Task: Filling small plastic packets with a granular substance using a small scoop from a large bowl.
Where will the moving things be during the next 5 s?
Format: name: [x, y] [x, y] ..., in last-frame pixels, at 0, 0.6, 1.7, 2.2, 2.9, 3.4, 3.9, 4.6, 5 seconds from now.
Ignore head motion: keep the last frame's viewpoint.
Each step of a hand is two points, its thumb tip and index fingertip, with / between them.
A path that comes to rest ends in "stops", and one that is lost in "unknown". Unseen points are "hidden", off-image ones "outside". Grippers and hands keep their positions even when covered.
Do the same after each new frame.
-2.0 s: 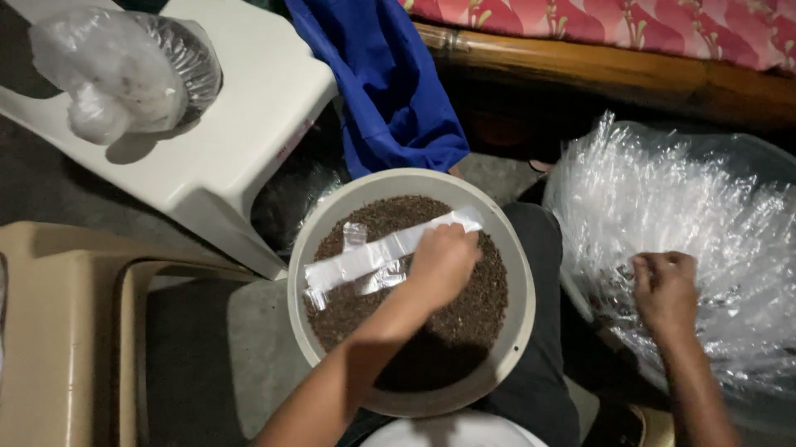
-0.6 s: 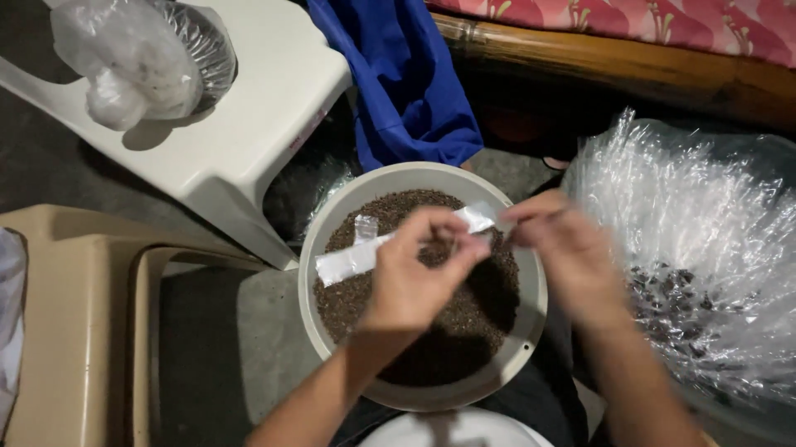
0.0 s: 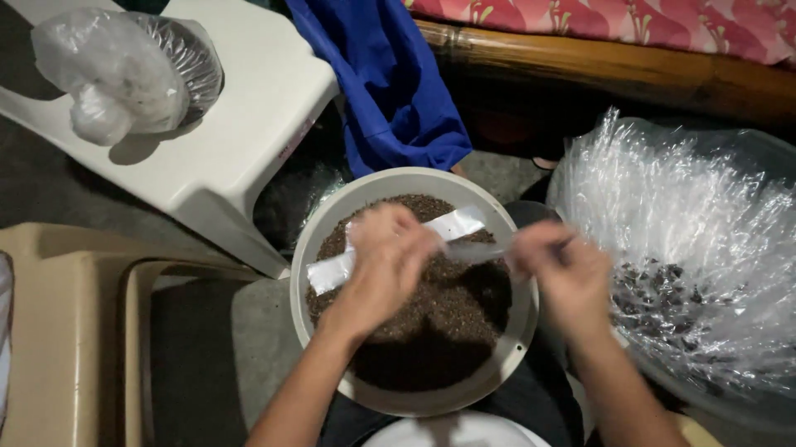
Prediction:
small blue scoop: [560, 248] [479, 258] hidden [483, 260] [449, 251] [440, 264] hidden hidden hidden
clear plastic packet: [473, 251] [454, 274] [650, 263] hidden hidden hidden hidden hidden hidden
clear plastic packet: hidden hidden hidden [460, 228] [435, 245] [427, 266] [466, 238] [431, 261] [472, 264]
left hand: [440, 238]/[440, 245] [447, 260]/[453, 260] [461, 228]/[468, 221] [444, 224]/[453, 210] [437, 245]/[440, 234] [419, 289]/[403, 281] [454, 242]/[437, 226] [414, 227]/[425, 226] [462, 276]/[473, 260]
right hand: [517, 241]/[517, 244] [459, 256]/[462, 257] [637, 266]/[656, 254] [491, 242]/[477, 225] [426, 258]/[421, 258] [443, 250]/[436, 272] [453, 248]/[459, 232] [471, 330]/[435, 298] [490, 245]/[477, 254]

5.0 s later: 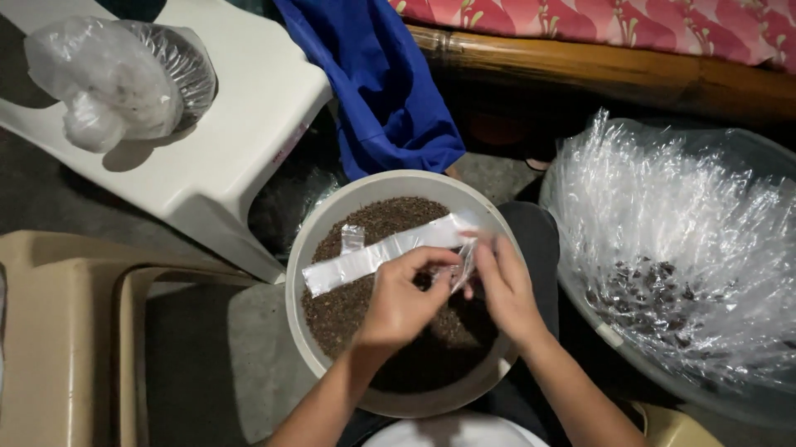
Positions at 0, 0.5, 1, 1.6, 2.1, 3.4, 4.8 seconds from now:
small blue scoop: hidden [504, 262] hidden hidden [480, 244] hidden hidden
clear plastic packet: [464, 264] [463, 278] [440, 266] [640, 266] hidden hidden hidden
clear plastic packet: hidden hidden hidden hidden [466, 236] [463, 270] [450, 288]
left hand: [454, 276]/[464, 260] [465, 287]/[462, 264] [411, 211]/[412, 222] [464, 233]/[472, 229] [471, 232]/[478, 222] [493, 298]/[465, 221] [461, 303]/[462, 287]
right hand: [481, 245]/[470, 254] [472, 267]/[464, 263] [450, 285]/[453, 296] [631, 266]/[636, 264] [460, 243]/[447, 267] [463, 279]/[451, 277] [459, 277]/[456, 254]

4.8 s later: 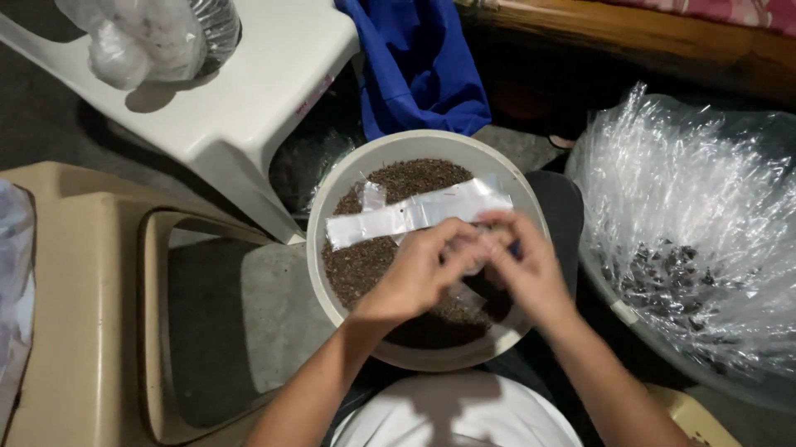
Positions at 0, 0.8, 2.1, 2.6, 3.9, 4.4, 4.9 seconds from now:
small blue scoop: hidden hidden [543, 222] hidden hidden [504, 218] [520, 236]
clear plastic packet: [474, 248] [556, 230] hidden hidden hidden hidden hidden
clear plastic packet: hidden hidden [515, 219] [448, 227] [461, 215] [476, 226] [487, 232]
left hand: [485, 263]/[488, 246] [494, 264]/[497, 271] [511, 218]/[508, 217] [480, 185]/[432, 156] [437, 185]/[443, 181] [464, 212]/[473, 206] [492, 247]/[487, 233]
right hand: [483, 238]/[481, 215] [553, 245]/[549, 215] [572, 210]/[561, 193] [453, 242]/[464, 257] [503, 263]/[478, 247] [484, 210]/[484, 216] [493, 230]/[492, 205]

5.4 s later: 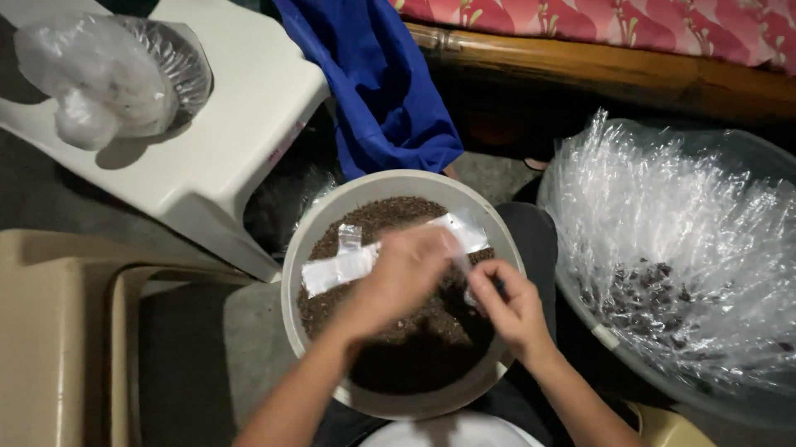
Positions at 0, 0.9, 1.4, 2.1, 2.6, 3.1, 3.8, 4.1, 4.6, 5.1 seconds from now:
small blue scoop: [490, 263] [486, 250] [425, 285] hidden hidden hidden [466, 252] [469, 253] [472, 253] [475, 253]
clear plastic packet: hidden [461, 243] [389, 311] [402, 285] hidden hidden hidden hidden hidden hidden
clear plastic packet: hidden hidden hidden hidden [422, 263] [423, 268] [434, 289] [405, 251] [426, 278] [450, 283]
left hand: [449, 247]/[464, 262] [473, 233]/[478, 229] [405, 265]/[380, 261] [387, 240]/[378, 220] [419, 249]/[416, 232] [406, 282]/[388, 278] [436, 306]/[425, 283] [423, 236]/[390, 228] [387, 229]/[395, 223] [435, 276]/[456, 270]
right hand: [476, 278]/[472, 284] [479, 244]/[468, 218] [424, 269]/[423, 288] [429, 294]/[415, 257] [438, 249]/[429, 255] [407, 276]/[405, 279] [481, 232]/[459, 248] [395, 310]/[387, 292] [461, 295]/[456, 289] [454, 249]/[464, 247]

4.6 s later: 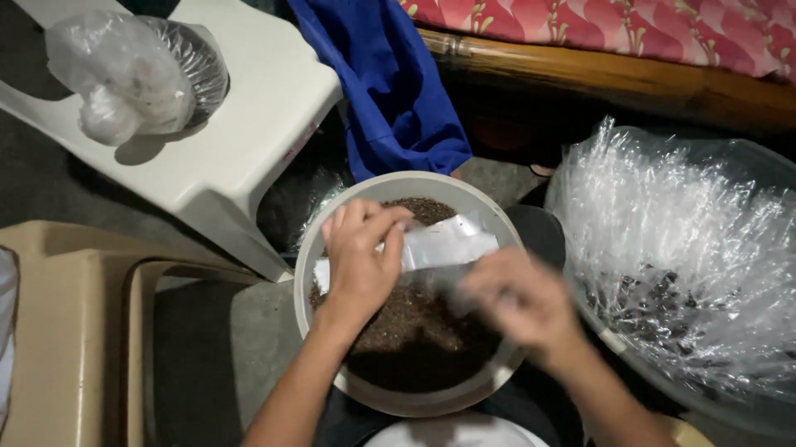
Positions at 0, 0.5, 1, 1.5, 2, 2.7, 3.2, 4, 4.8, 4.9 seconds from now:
small blue scoop: [483, 252] [485, 253] [499, 267] hidden hidden hidden [519, 258] [473, 260] [566, 207] [544, 241]
stack of flat plastic sleeves: [415, 250] [415, 250] [415, 250] [415, 250] [413, 251] [400, 240] stops
clear plastic packet: [438, 276] [460, 282] [453, 282] [564, 251] hidden hidden hidden hidden hidden hidden
clear plastic packet: hidden hidden hidden hidden hidden [473, 250] [471, 257] [451, 298] [485, 236] [461, 253]
left hand: [399, 227]/[408, 222] [446, 274]/[467, 269] [460, 299]/[459, 278] [438, 231]/[443, 213] [372, 247]/[374, 244] [466, 249]/[475, 254] [473, 235]/[468, 232] [442, 321]/[433, 312] [432, 270]/[447, 278] [428, 245]/[427, 253]
right hand: [473, 293]/[468, 286] [464, 249]/[474, 248] [473, 271]/[475, 275] [582, 261]/[577, 254] [455, 283]/[452, 271] [478, 289]/[490, 292] [533, 248]/[526, 231] [472, 241]/[465, 261] [536, 204]/[534, 210] [499, 247]/[503, 246]

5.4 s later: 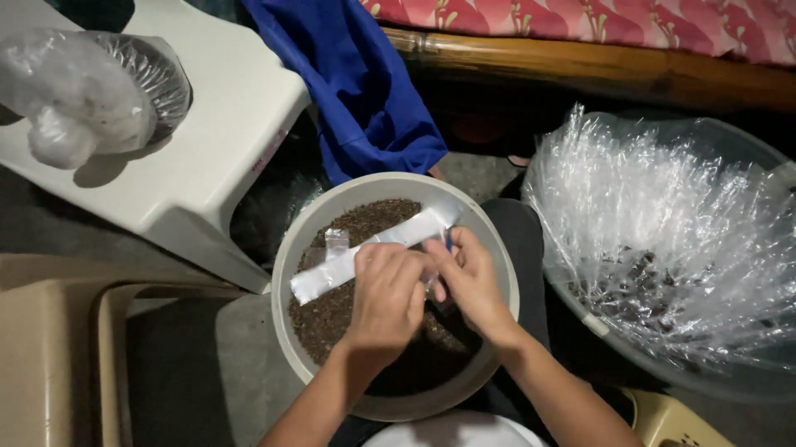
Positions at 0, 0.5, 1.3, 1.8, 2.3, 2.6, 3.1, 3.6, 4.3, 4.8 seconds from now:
small blue scoop: [448, 241] [468, 277] hidden hidden [447, 256] [483, 238] [547, 207] [456, 241] hidden hidden
clear plastic packet: [432, 276] [430, 289] [633, 250] hidden hidden hidden hidden hidden hidden hidden
clear plastic packet: hidden [445, 255] [407, 255] [394, 245] [425, 296] [432, 235] [464, 238] [439, 279] [440, 287] [624, 262]
left hand: [415, 278]/[431, 275] [427, 272]/[425, 262] [444, 261]/[454, 254] [409, 240]/[389, 233] [423, 322]/[412, 314] [425, 258]/[412, 243] [410, 268]/[426, 279] [430, 278]/[441, 282] [439, 266]/[445, 262] [469, 297]/[455, 293]
right hand: [434, 242]/[436, 247] [440, 283]/[444, 308] [618, 242]/[646, 233] [393, 273]/[390, 282] [446, 233]/[441, 255] [449, 239]/[435, 235] [518, 198]/[526, 217] [448, 244]/[436, 248] [450, 264]/[443, 254] [626, 254]/[627, 250]

